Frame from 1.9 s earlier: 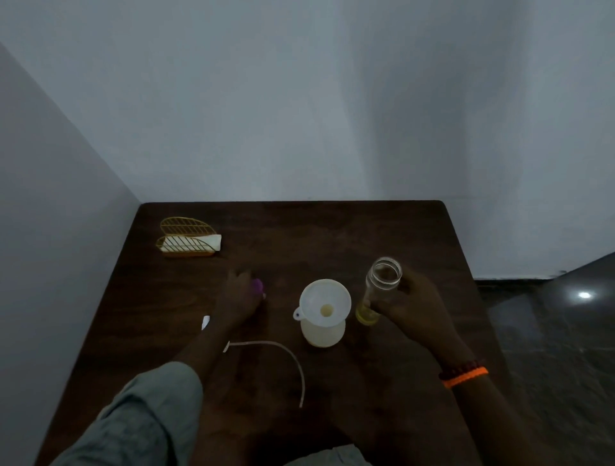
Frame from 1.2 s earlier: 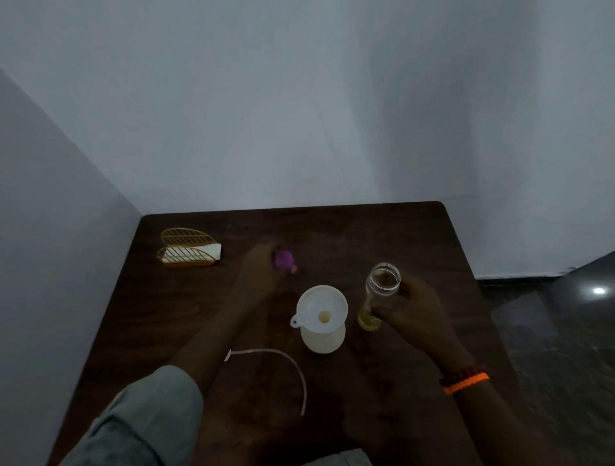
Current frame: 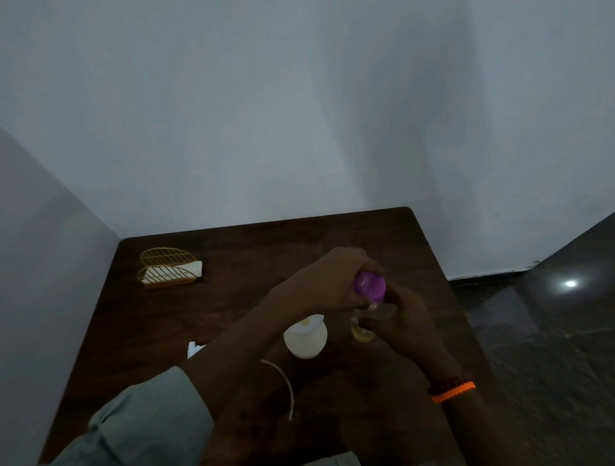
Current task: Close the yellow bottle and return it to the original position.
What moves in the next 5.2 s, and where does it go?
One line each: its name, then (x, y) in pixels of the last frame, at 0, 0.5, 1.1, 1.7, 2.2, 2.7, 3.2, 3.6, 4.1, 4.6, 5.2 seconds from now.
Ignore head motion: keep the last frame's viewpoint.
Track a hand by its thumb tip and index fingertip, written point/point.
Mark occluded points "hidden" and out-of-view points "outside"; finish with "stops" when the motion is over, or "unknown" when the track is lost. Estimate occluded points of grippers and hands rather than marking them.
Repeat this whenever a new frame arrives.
purple bottle cap: (370, 285) (376, 278) (372, 274) (370, 274) (376, 272) (378, 272) (348, 231) (236, 164) (200, 182) (206, 189) (206, 190)
clear bottle with yellow liquid: (365, 317) (372, 314) (369, 311) (366, 309) (370, 306) (373, 307) (355, 267) (251, 208) (213, 213) (218, 220) (218, 219)
left hand: (374, 302)/(384, 265) (376, 293)/(380, 251) (383, 293)/(386, 250) (384, 289)/(385, 245) (377, 288)/(374, 244) (381, 285)/(380, 241) (348, 241)/(347, 198) (239, 179)/(230, 137) (207, 193)/(198, 170) (213, 198)/(203, 177) (227, 228)/(229, 218)
right hand: (356, 318)/(362, 293) (362, 313)/(368, 287) (359, 309)/(366, 280) (356, 306)/(361, 282) (360, 304)/(365, 276) (365, 307)/(368, 278) (336, 275)/(342, 238) (235, 208)/(243, 171) (197, 212)/(211, 189) (203, 218)/(216, 198) (271, 215)/(281, 212)

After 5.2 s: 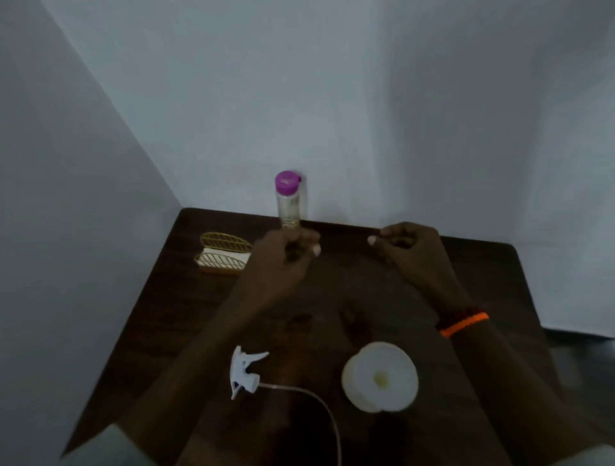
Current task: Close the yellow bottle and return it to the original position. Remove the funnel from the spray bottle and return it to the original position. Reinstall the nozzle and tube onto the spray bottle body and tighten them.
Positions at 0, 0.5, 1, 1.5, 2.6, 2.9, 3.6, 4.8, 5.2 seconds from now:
white plastic funnel: (385, 377) (386, 374) (388, 373) (397, 383) (348, 265) (333, 244) stops
left hand: (317, 249)/(320, 235) (356, 373)/(363, 381) (361, 371)/(367, 375) (369, 374)/(377, 382) (343, 281)/(337, 247) (340, 258)/(326, 233) (331, 249)/(323, 228) (257, 365)/(260, 345) (245, 369)/(240, 370)
right hand: (370, 240)/(381, 237) (421, 359)/(408, 368) (422, 363)/(408, 364) (432, 371)/(415, 366) (353, 261)/(354, 245) (334, 239)/(339, 227) (333, 241)/(337, 229) (365, 441)/(370, 451) (343, 451)/(343, 456)

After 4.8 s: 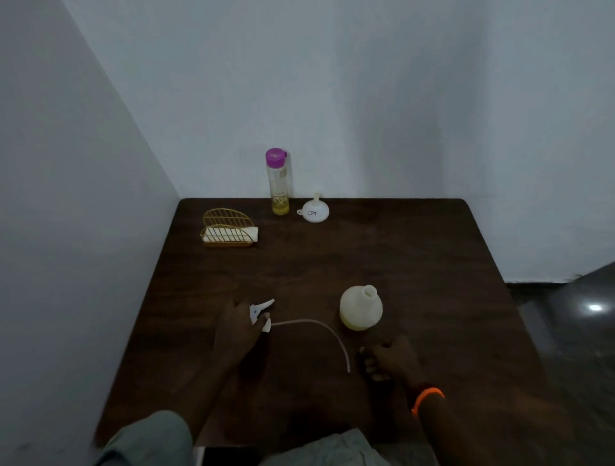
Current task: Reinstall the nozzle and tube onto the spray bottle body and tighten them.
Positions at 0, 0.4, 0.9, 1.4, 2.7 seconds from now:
white spray nozzle with tube: (259, 315) (262, 320) (263, 279) (272, 232) (386, 282)
left hand: (266, 310)/(265, 299) (256, 318)/(251, 319) (266, 277)/(262, 266) (270, 235)/(259, 215) (384, 293)/(376, 276)
right hand: (363, 350)/(368, 358) (346, 360)/(346, 364) (359, 330)/(359, 334) (375, 275)/(378, 272) (367, 308)/(380, 292)

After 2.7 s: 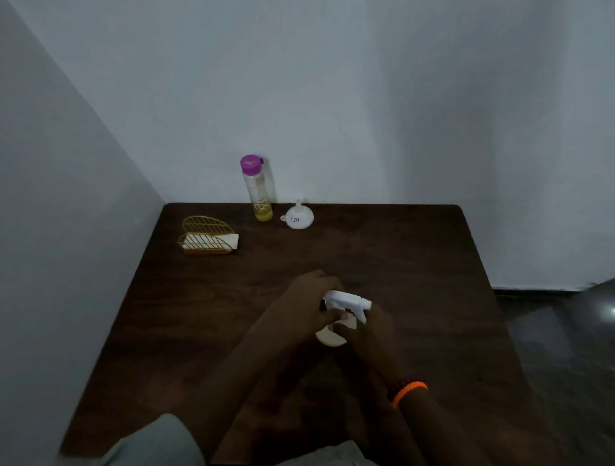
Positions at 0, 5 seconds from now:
left hand: (347, 314)/(341, 295) (350, 318)/(316, 284)

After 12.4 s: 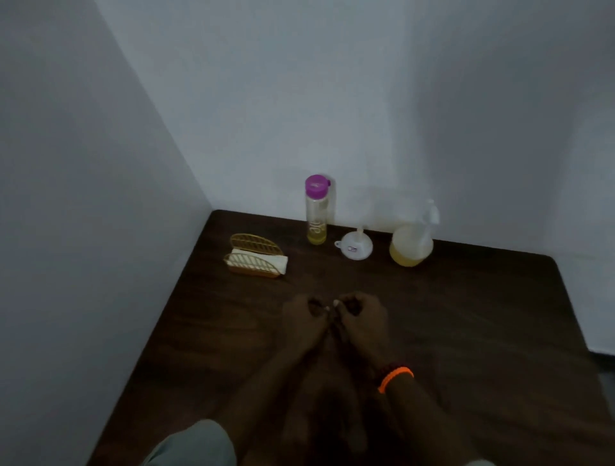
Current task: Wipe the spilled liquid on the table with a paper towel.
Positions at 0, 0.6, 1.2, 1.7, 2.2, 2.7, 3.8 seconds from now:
white paper towel: (258, 261) (258, 261) (256, 260) (255, 259) (248, 251) (290, 289) (318, 325)
left hand: (328, 305)/(324, 304) (208, 255)/(210, 254) (233, 255)/(232, 248) (228, 255)/(230, 250) (217, 238)/(219, 235) (258, 271)/(258, 270) (283, 332)/(276, 309)
right hand: (336, 302)/(337, 302) (282, 263)/(282, 257) (280, 260)/(281, 258) (280, 262)/(280, 262) (279, 249)/(278, 246) (328, 283)/(326, 279) (289, 351)/(301, 320)

